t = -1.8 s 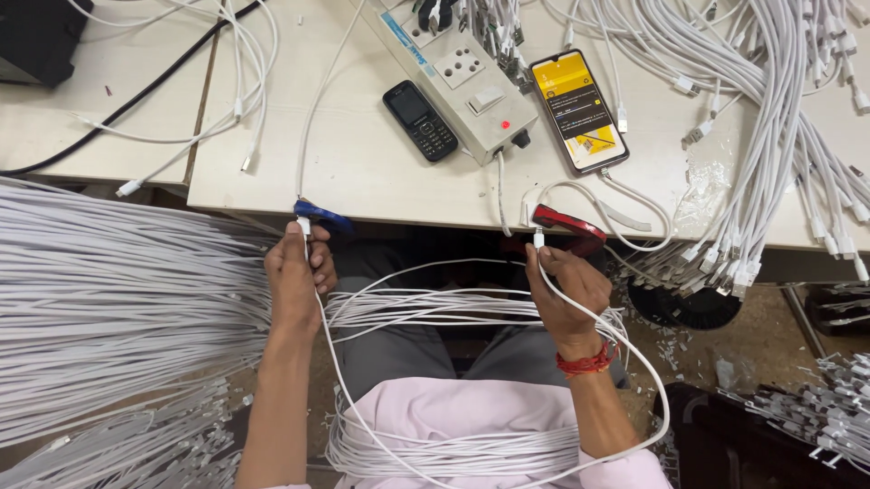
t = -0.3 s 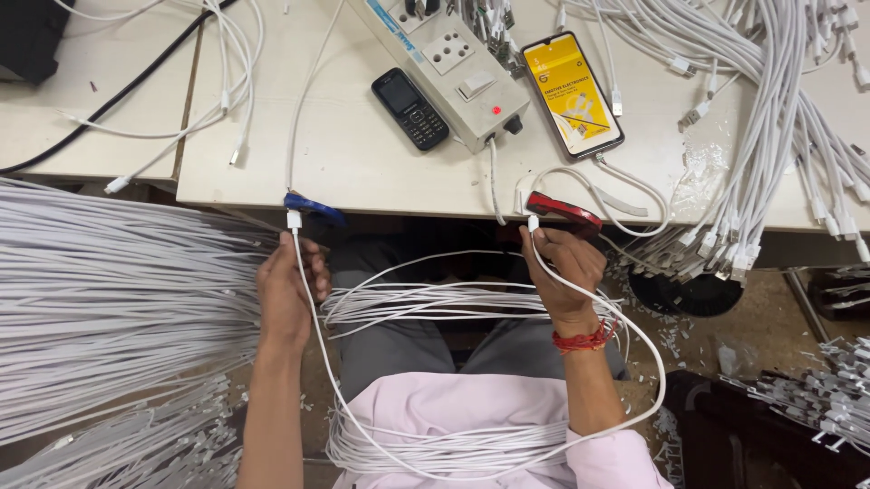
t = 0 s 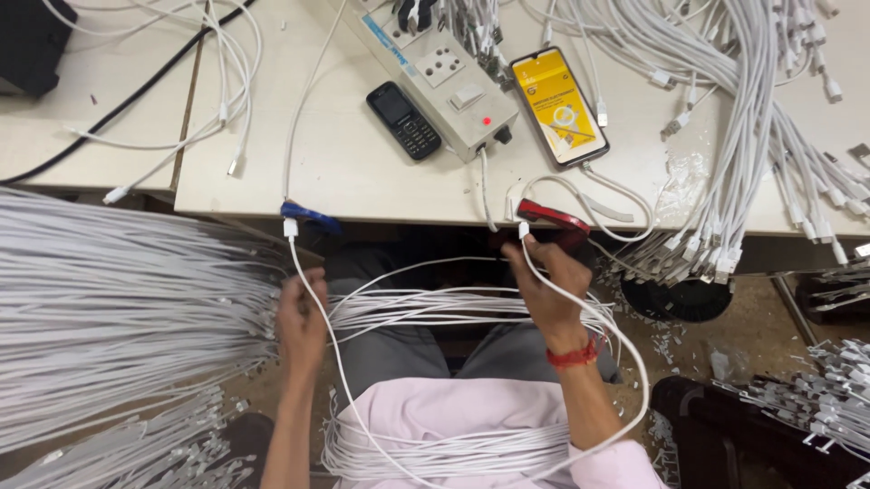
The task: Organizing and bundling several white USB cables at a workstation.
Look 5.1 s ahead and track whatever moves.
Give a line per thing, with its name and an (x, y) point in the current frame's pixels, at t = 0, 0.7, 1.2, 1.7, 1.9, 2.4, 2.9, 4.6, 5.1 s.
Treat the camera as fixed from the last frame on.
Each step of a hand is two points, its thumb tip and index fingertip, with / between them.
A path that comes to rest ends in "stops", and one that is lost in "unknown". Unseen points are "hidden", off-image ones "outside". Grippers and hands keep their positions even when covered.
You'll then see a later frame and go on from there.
white USB cable: (523, 481) (571, 471) (571, 471) (571, 471) (571, 471) (571, 471) outside hidden hidden
bundle of white USB cables: (462, 307) (457, 293) (459, 288) stops
left hand: (318, 283)/(320, 277) (378, 318)/(352, 287) (378, 313)/(356, 286) (377, 315)/(356, 283) (377, 318)/(357, 281) (343, 313)/(326, 282) (281, 246)/(306, 244) outside (343, 475)/(334, 485)
right hand: (507, 249)/(529, 245) (526, 311)/(575, 243) (544, 305)/(549, 268) (535, 310)/(551, 288) (542, 306)/(550, 285) (554, 295)/(561, 271) (539, 264)/(537, 294) (866, 433)/(866, 442) (522, 465)/(529, 447)

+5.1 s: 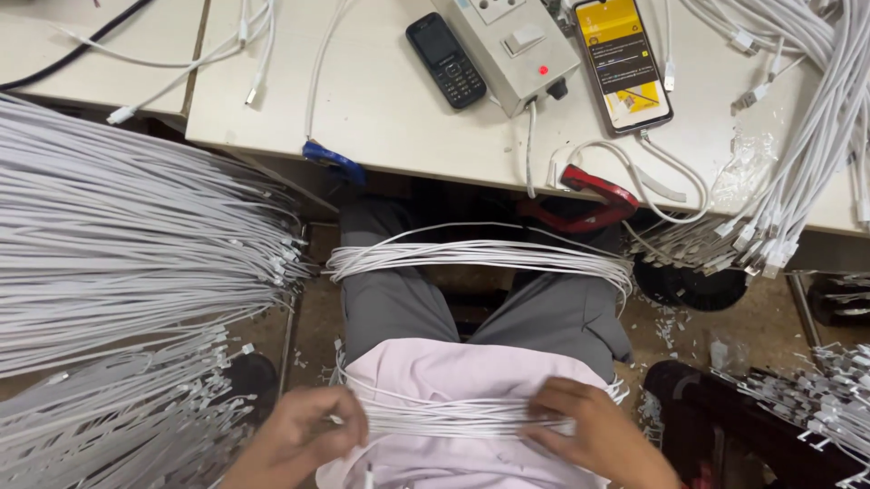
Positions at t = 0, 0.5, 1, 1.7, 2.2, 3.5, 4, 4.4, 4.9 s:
white USB cable: hidden hidden (531, 418) (475, 417) (511, 458) (498, 467) (500, 469) stops
left hand: (351, 436)/(340, 444) (416, 423)/(447, 433) (290, 399)/(311, 408) (93, 378)/(159, 381) (317, 258)/(332, 248) (313, 174)/(322, 190) (314, 164)/(320, 179) (305, 169)/(319, 178) (310, 221)/(336, 227)
right hand: (525, 441)/(532, 424) (496, 411)/(504, 399) (580, 417)/(592, 402) (785, 400)/(743, 406) (727, 349)/(694, 348) (523, 307)/(513, 304) (528, 302)/(522, 304) (545, 255)/(541, 260) (581, 217)/(580, 232)

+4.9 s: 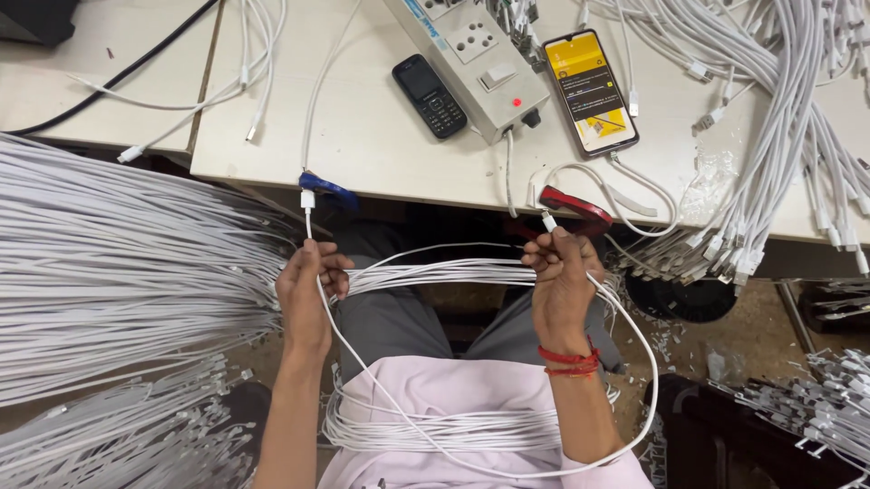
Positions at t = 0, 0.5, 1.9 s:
white USB cable: (503, 474) (485, 482) (482, 476)
left hand: (309, 244)/(333, 249) (310, 251)/(333, 258) (297, 301)/(351, 307)
right hand: (563, 230)/(563, 245) (552, 230)/(547, 233) (520, 275)/(520, 264)

